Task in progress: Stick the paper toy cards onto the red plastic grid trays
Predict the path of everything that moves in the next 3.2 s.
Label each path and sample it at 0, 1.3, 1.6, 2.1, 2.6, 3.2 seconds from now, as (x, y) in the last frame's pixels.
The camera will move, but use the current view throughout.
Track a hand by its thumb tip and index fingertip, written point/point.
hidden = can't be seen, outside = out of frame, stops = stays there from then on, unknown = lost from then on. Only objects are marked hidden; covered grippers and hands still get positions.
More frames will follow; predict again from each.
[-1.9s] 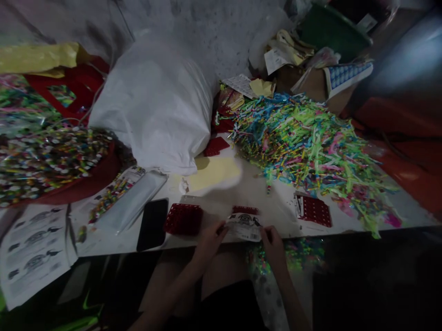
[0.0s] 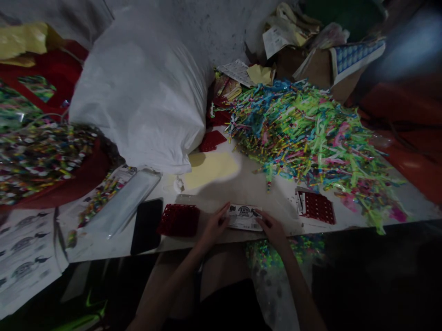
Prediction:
white paper toy card: (245, 218) (243, 217) (242, 218) (240, 218) (239, 218) (235, 227)
red plastic grid tray: hidden (243, 215) (242, 216) (240, 218) (239, 219) (236, 225)
left hand: (228, 218)/(230, 204) (227, 217)/(226, 203) (228, 219)/(224, 203) (233, 223)/(223, 205) (228, 224)/(221, 219) (222, 235)/(223, 223)
right hand: (257, 219)/(255, 210) (256, 219)/(253, 210) (254, 219)/(258, 207) (246, 226)/(257, 207) (246, 227)/(253, 215) (253, 223)/(250, 220)

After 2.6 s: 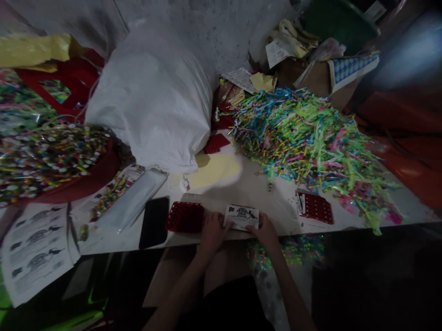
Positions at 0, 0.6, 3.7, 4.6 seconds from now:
left hand: (231, 222)/(224, 217) (227, 230)/(228, 220) unknown
right hand: (249, 226)/(255, 214) (256, 220)/(253, 218) (270, 209)/(276, 201) (190, 217)/(208, 199)

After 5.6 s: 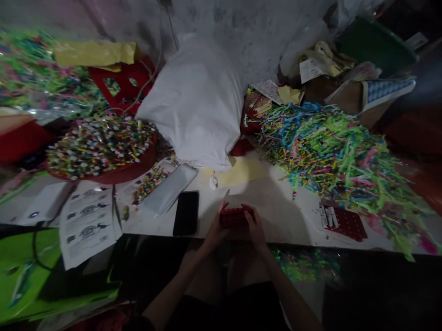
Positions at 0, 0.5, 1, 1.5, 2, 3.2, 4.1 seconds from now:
stack of red grid trays: (235, 217) (236, 216) (239, 216) (262, 204) (261, 210) (280, 209) (267, 207)
left hand: (235, 227)/(224, 201) (232, 223)/(229, 205) (229, 223)/(233, 210) (221, 222)/(222, 213) (238, 218)/(234, 206) (263, 220)/(264, 223) (254, 214)/(256, 203)
right hand: (246, 211)/(243, 206) (245, 214)/(242, 211) (242, 219)/(239, 209) (272, 203)/(269, 205) (271, 211)/(270, 212) (285, 213)/(286, 213) (273, 210)/(272, 209)

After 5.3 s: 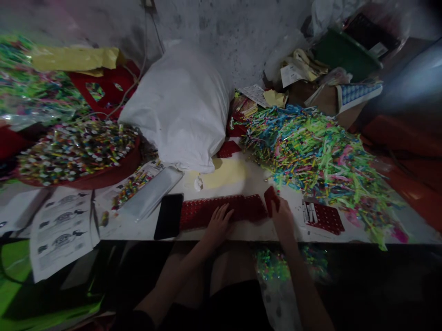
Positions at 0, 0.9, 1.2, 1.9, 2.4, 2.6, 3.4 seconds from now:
stack of red grid trays: (272, 201) (281, 214) (281, 207) (279, 214) (278, 213) (279, 214) (266, 204)
red plastic grid tray: (191, 214) (193, 213) (193, 214) (196, 215) (195, 217) (194, 216) (182, 239)
red plastic grid tray: (213, 211) (222, 210) (222, 210) (219, 216) (215, 218) (214, 218) (205, 227)
red plastic grid tray: (251, 207) (255, 208) (257, 209) (252, 214) (252, 214) (251, 215) (241, 214)
left hand: (234, 223)/(234, 211) (251, 221)/(249, 202) (251, 223)/(250, 205) (222, 220)/(215, 206) (223, 218)/(220, 202) (221, 220)/(225, 205) (212, 230)/(214, 215)
right hand: (272, 201)/(273, 197) (287, 214)/(288, 209) (286, 206)/(288, 200) (285, 212)/(288, 205) (271, 212)/(280, 205) (260, 214)/(273, 205) (250, 211)/(258, 199)

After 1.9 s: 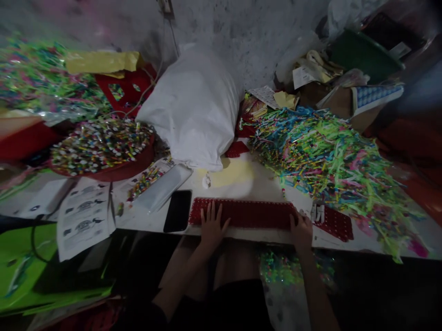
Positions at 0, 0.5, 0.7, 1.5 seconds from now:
stack of red grid trays: (285, 216) (285, 215) (285, 216) (273, 206)
red plastic grid tray: (203, 211) (202, 213) (202, 212) (189, 233)
red plastic grid tray: (227, 212) (223, 215) (222, 214) (213, 222)
red plastic grid tray: (258, 214) (258, 214) (257, 215) (246, 214)
left hand: (228, 218)/(222, 204) (229, 216)/(227, 200) (227, 218)/(231, 203) (218, 227)/(220, 213)
right hand: (291, 214)/(295, 208) (277, 213)/(286, 207) (266, 215)/(279, 207) (256, 212)/(264, 200)

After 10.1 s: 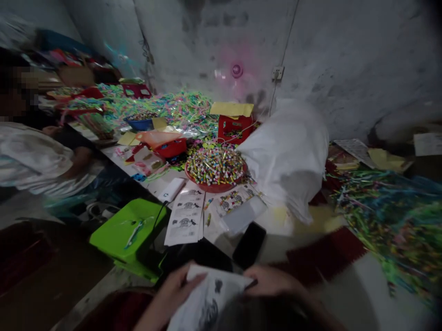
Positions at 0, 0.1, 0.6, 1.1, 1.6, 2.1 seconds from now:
sheet of paper toy cards: (211, 302) (227, 311) outside (292, 323) (336, 322) outside
left hand: (207, 277)/(201, 284) (202, 267)/(194, 273) (236, 298)/(216, 298) unknown
right hand: (244, 301)/(244, 297) (265, 300)/(263, 297) (289, 293)/(273, 273) (319, 285)/(311, 279) (358, 300)/(347, 296) (354, 314)/(344, 303)

